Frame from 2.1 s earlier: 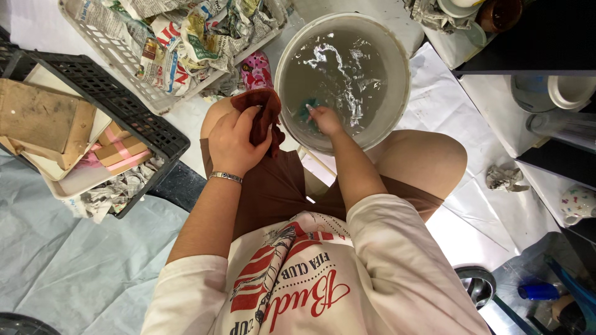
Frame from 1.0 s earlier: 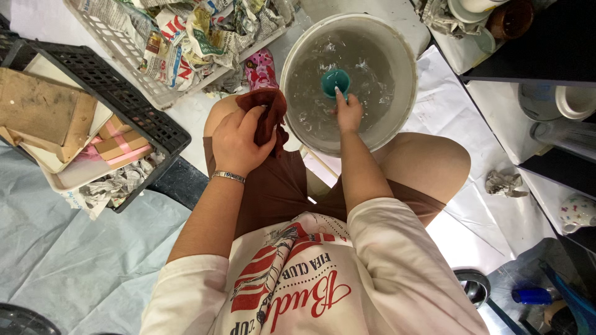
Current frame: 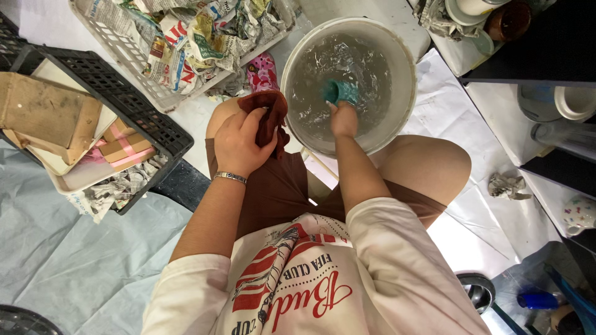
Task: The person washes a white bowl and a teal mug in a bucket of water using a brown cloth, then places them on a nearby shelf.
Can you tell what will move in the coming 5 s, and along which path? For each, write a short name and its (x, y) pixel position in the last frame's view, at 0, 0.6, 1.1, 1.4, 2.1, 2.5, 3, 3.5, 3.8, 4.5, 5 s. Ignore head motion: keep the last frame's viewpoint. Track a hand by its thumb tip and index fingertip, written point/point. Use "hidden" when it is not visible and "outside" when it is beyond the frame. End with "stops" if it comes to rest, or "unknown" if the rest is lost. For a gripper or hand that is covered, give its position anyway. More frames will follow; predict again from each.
teal mug: (340, 92) (310, 99) (345, 108) (313, 114) (322, 118) (309, 90) (371, 75) (361, 60) (346, 82) (303, 107) (329, 86)
right hand: (328, 103)/(336, 110) (321, 101)/(328, 112) (325, 122)/(333, 121) (321, 107)/(321, 114) (317, 124)/(325, 126) (319, 101)/(327, 112) (347, 106)/(363, 117) (344, 105)/(357, 110) (332, 100)/(342, 99) (314, 101)/(319, 116) (348, 94)/(348, 107)

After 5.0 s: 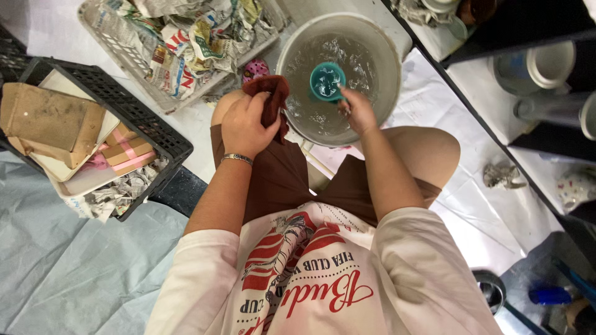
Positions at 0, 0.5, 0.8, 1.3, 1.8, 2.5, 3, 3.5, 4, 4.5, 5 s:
teal mug: (327, 82) (362, 56) (376, 52) (364, 58) (355, 68) (353, 63) (355, 56) (359, 54) (372, 48) (391, 41) (431, 45)
right hand: (344, 89)/(346, 101) (389, 66)/(384, 76) (408, 62)/(401, 77) (394, 70)/(386, 84) (375, 72)/(382, 97) (369, 78)/(372, 92) (360, 81)/(369, 91) (352, 89)/(365, 94) (366, 96)/(382, 98) (380, 92)/(401, 98) (487, 86)/(460, 96)

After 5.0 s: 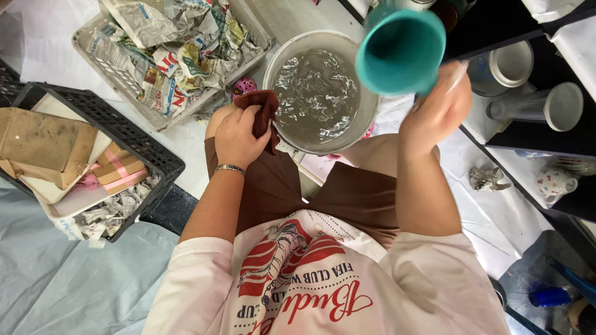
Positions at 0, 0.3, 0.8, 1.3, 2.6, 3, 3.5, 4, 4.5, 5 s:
teal mug: (399, 50) (346, 68) (347, 79) (361, 70) (325, 110) (334, 119) (326, 114) (367, 116) hidden hidden
brown cloth: (263, 110) (262, 111) (263, 112) (263, 112) (265, 114) (291, 122) (357, 142) (349, 141) (349, 166) (365, 171)
left hand: (268, 125)/(258, 109) (268, 126)/(258, 109) (269, 127)/(259, 110) (269, 127)/(259, 111) (272, 128)/(261, 111) (301, 140)/(293, 116) (353, 177)/(353, 156) (326, 154)/(337, 136) (321, 107)/(323, 91) (366, 207)/(348, 144)
right hand: (451, 82)/(430, 94) (391, 71)/(383, 89) (357, 78)/(361, 92) (339, 117)/(346, 115) (327, 112)/(335, 121) (336, 130)/(335, 125) (348, 143)/(347, 131) (388, 132)/(382, 122) (408, 148)/(394, 135) (413, 159)/(395, 142)

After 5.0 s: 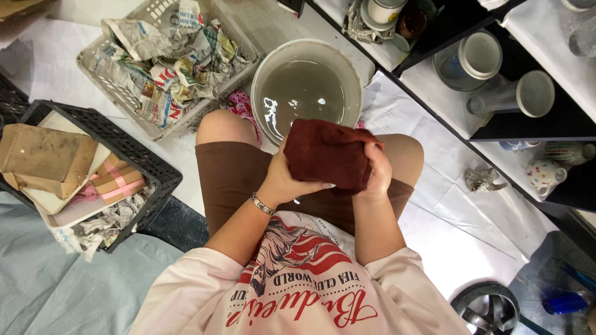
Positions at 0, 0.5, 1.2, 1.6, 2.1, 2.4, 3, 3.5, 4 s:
brown cloth: (328, 154) (302, 134) (330, 137) (345, 127) (342, 135) (343, 155) (326, 141) (328, 151) (338, 146)
left hand: (329, 186)/(308, 127) (310, 156)/(290, 129) (338, 164)/(306, 125) (336, 150)/(316, 123) (348, 160)/(333, 121) (337, 181)/(330, 157) (304, 140)/(313, 141) (331, 187)/(331, 166) (320, 181)/(315, 167)
right hand: (373, 141)/(356, 127) (367, 138)/(381, 128) (351, 141)/(344, 136) (367, 147)/(349, 129) (357, 150)/(344, 135) (355, 152)/(346, 142) (345, 171)/(373, 121) (367, 137)/(357, 127) (387, 138)/(378, 124)

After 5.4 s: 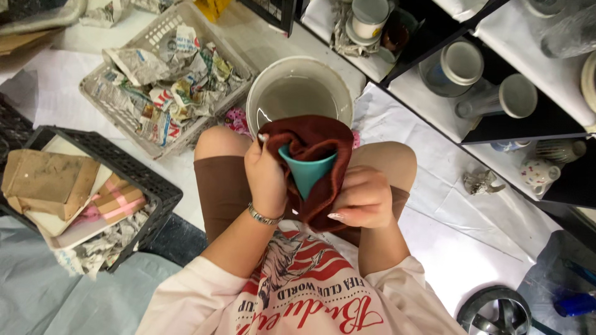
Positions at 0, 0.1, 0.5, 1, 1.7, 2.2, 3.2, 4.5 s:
teal mug: (308, 167) (312, 172) (327, 179) (328, 154) (319, 167) (342, 174) (318, 153) outside
brown cloth: (312, 158) (313, 156) (332, 155) (321, 136) (308, 144) (327, 157) (280, 148) (255, 159)
left hand: (268, 134)/(284, 137) (274, 137)/(289, 138) (289, 138)/(305, 140) (293, 140)/(287, 133) (281, 146)/(287, 140) (301, 170)/(304, 157) (277, 143)/(287, 155) (251, 144)/(243, 147)
right hand: (340, 216)/(340, 213) (325, 200)/(330, 210) (381, 151)/(362, 134) (326, 167)/(343, 138) (356, 141)/(338, 134) (323, 151)/(314, 144) (296, 175)/(335, 132) outside

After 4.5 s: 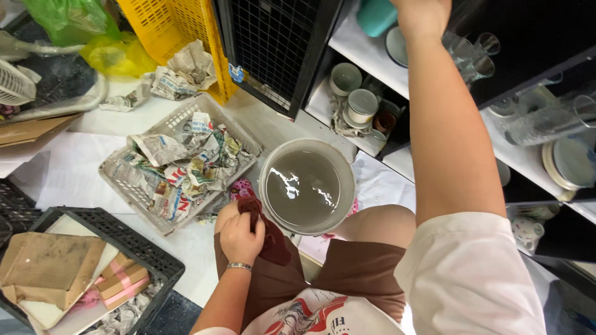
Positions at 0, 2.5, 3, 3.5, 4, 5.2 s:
clear drinking glass: hidden hidden hidden (473, 49) (313, 188) (314, 203)
left hand: (259, 218)/(252, 221) (257, 216)/(252, 216) (255, 217)/(249, 217) (254, 221)/(247, 220) (251, 223)/(244, 224) (246, 222)/(239, 224)

